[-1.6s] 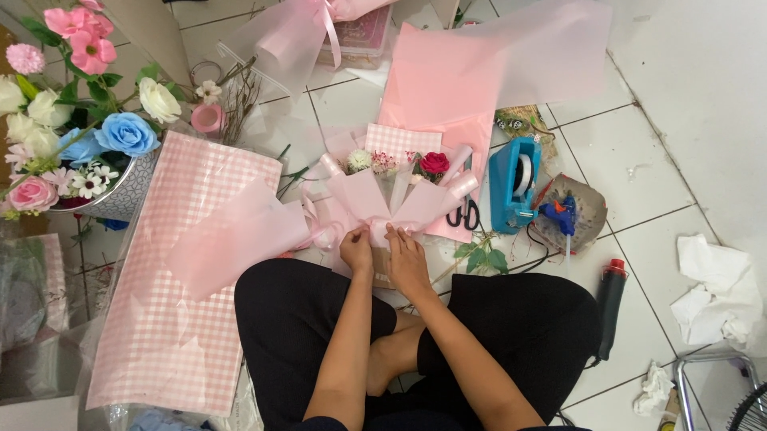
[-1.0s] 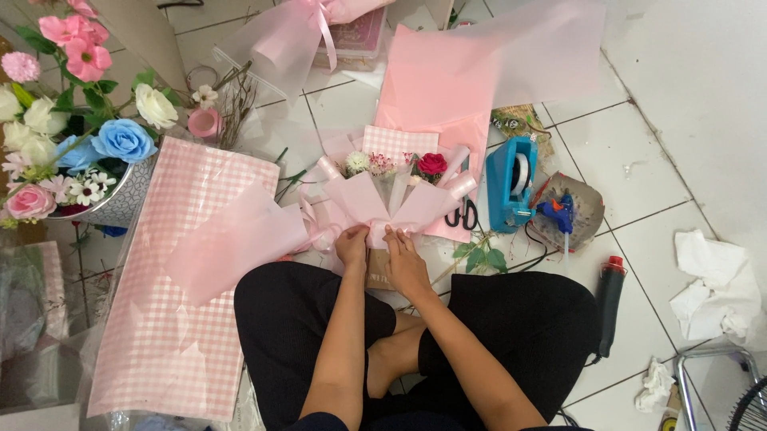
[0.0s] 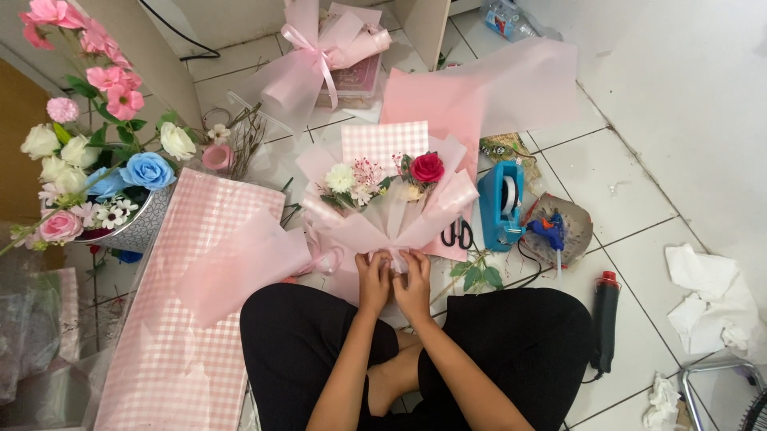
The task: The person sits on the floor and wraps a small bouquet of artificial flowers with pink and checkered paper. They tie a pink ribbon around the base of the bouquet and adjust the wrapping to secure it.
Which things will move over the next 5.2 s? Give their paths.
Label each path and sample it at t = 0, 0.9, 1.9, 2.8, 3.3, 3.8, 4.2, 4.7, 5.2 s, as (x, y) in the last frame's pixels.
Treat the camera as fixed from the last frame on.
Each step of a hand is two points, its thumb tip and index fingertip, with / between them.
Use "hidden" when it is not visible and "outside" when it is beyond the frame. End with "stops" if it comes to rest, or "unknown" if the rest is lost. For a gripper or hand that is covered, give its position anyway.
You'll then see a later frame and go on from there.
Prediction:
pink-wrapped flower bouquet: (387, 206) (377, 203) (381, 213) (368, 211) (364, 213) stops
strip of clear tape: hidden hidden hidden hidden hidden (464, 297) (447, 307) (433, 320) (405, 292)
left hand: (386, 263)/(388, 260) (380, 260)/(378, 255) (374, 259)/(381, 240) (386, 260)/(382, 237) (376, 262)/(370, 240) (473, 234)/(476, 236) (488, 224)/(467, 239) (476, 235)/(476, 241) (374, 187)/(375, 182)
right hand: (397, 275)/(401, 252) (394, 271)/(396, 255) (400, 270)/(393, 251) (482, 224)/(495, 225) (486, 235)/(487, 239) (454, 329)/(457, 317) (418, 372)/(412, 366) (391, 393)/(384, 390) (433, 367)/(430, 357)

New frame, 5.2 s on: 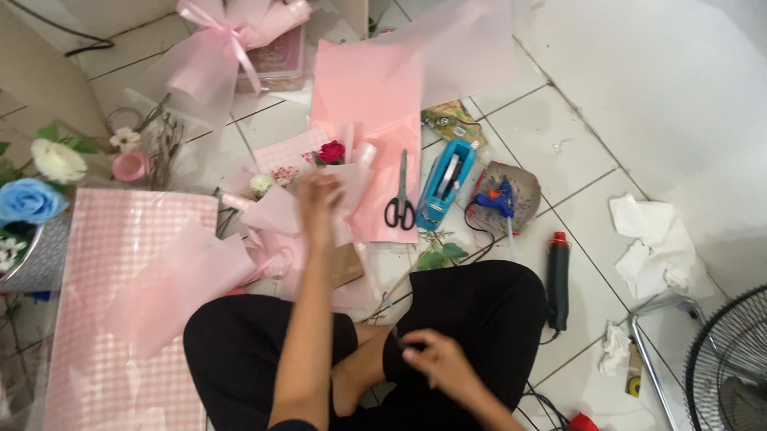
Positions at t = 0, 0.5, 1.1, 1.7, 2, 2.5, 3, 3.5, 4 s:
pink-wrapped flower bouquet: (300, 206) (300, 206) (315, 206) (315, 206) (313, 206) (316, 207) (327, 186) (352, 182) (373, 187)
strip of clear tape: (369, 285) (291, 255) (267, 249) (265, 249) (255, 253) (256, 254) (267, 246) (284, 242) (307, 236)
left hand: (320, 180)/(321, 173) (190, 274)/(139, 297) (171, 284)/(111, 312) (170, 286)/(114, 311) (170, 287)/(114, 311) (172, 290)/(117, 312) (183, 275)/(127, 293) (198, 266)/(135, 287) (244, 246)/(197, 253)
right hand: (407, 354)/(404, 343) (370, 233)/(369, 231) (342, 222)/(349, 206) (343, 226)/(337, 223) (308, 269)/(321, 229) (327, 264)/(323, 228) (329, 259)/(333, 222) (349, 259)/(356, 221) (364, 260)/(386, 229)

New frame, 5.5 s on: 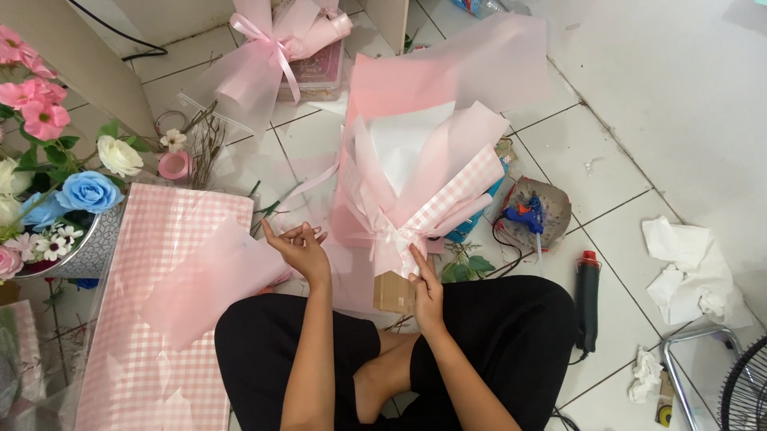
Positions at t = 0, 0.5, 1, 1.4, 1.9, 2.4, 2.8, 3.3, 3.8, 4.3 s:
pink-wrapped flower bouquet: (410, 198) (408, 200) (407, 202) (403, 200) (397, 196) (378, 185) (359, 185) (371, 200) (390, 194) (390, 198)
strip of clear tape: (342, 233) (343, 237) hidden hidden hidden hidden hidden (349, 233) (362, 232) (371, 236)
left hand: (304, 227)/(262, 223) (312, 234)/(276, 230) (368, 234)/(298, 224) (371, 234)/(304, 237) (369, 233)/(303, 241) (356, 235)/(296, 237) (350, 239)/(294, 238) (367, 236)/(308, 229) (377, 242)/(330, 230) (366, 239)/(328, 228)
right hand: (413, 273)/(413, 244) (414, 275)/(415, 246) (420, 271)/(423, 243) (406, 271)/(419, 244) (404, 267)/(417, 235) (388, 276)/(414, 241) (390, 269)/(404, 237) (392, 278)/(398, 244) (388, 277)/(401, 247) (391, 269)/(400, 250)

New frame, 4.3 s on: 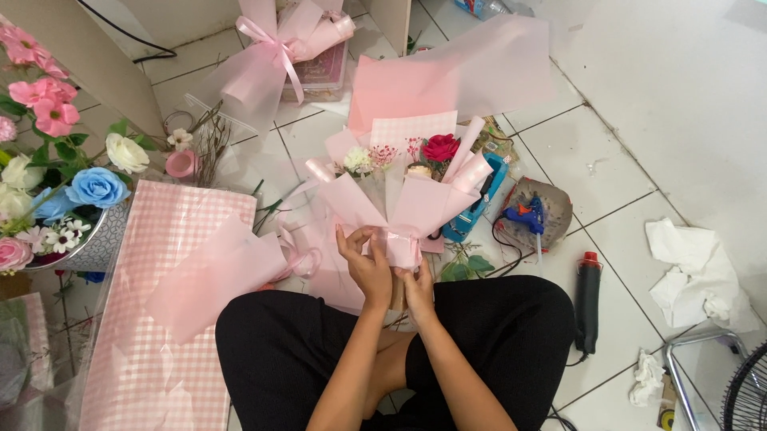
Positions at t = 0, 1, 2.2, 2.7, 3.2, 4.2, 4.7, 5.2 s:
left hand: (374, 238)/(336, 226) (385, 239)/(332, 229) (370, 240)/(331, 234) (368, 240)/(337, 235) (373, 237)/(343, 238) (377, 240)/(355, 239) (382, 240)/(362, 233) (379, 243)/(366, 238)
right hand: (398, 268)/(407, 250) (399, 271)/(411, 248) (408, 270)/(410, 241) (404, 269)/(410, 244) (409, 264)/(408, 239) (389, 267)/(412, 239) (397, 264)/(418, 239) (399, 263)/(406, 239)

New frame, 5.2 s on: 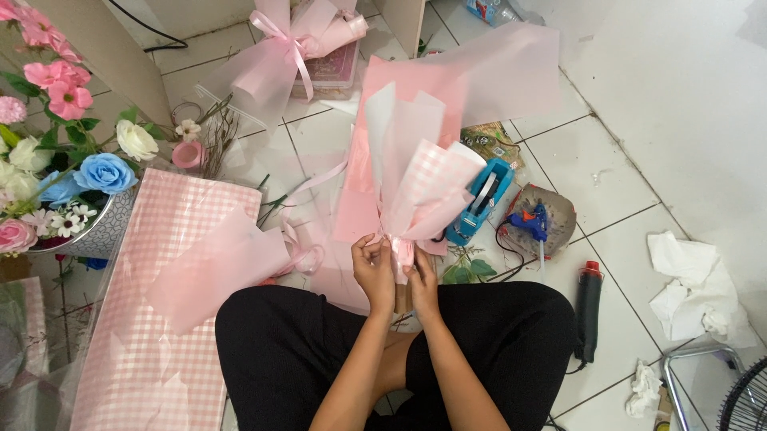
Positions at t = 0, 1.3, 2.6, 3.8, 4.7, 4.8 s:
pink-wrapped flower bouquet: (416, 189) (427, 187) (356, 203) (370, 213) (385, 199) (385, 199)
left hand: (386, 243)/(373, 237) (386, 240)/(369, 233) (384, 263)/(380, 244) (403, 263)/(398, 238) (421, 262)/(429, 238) (422, 260)/(429, 237)
right hand: (405, 264)/(412, 240) (398, 270)/(413, 243) (390, 269)/(398, 241) (480, 219)/(482, 219) (434, 259)/(450, 260) (434, 258)/(450, 261)

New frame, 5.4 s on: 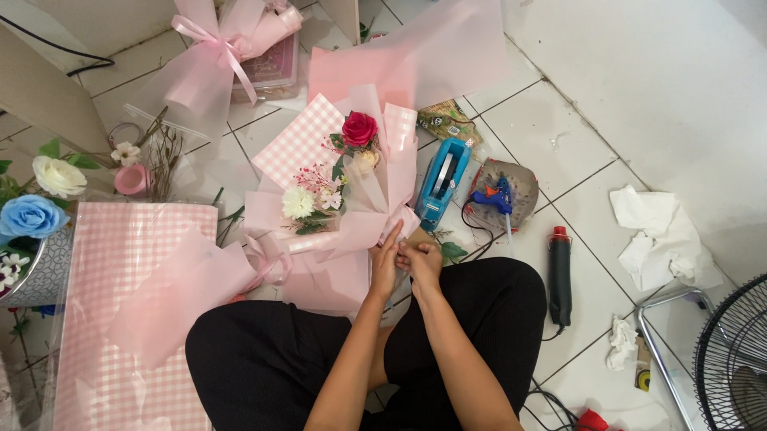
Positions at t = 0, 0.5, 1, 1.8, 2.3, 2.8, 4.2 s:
pink-wrapped flower bouquet: (348, 192) (343, 188) (326, 196) (340, 183) (332, 185) (322, 198) (318, 189)
left hand: (397, 246)/(401, 222) (395, 241)/(397, 218) (375, 251)/(379, 229) (387, 230)/(366, 231) (386, 223)/(356, 232) (380, 236)/(357, 236) (387, 241)/(381, 228)
right hand: (400, 242)/(416, 245) (412, 246)/(412, 237) (407, 237)/(411, 227) (394, 244)/(410, 227) (401, 238)/(406, 227) (391, 235)/(395, 235) (390, 239)/(387, 223)

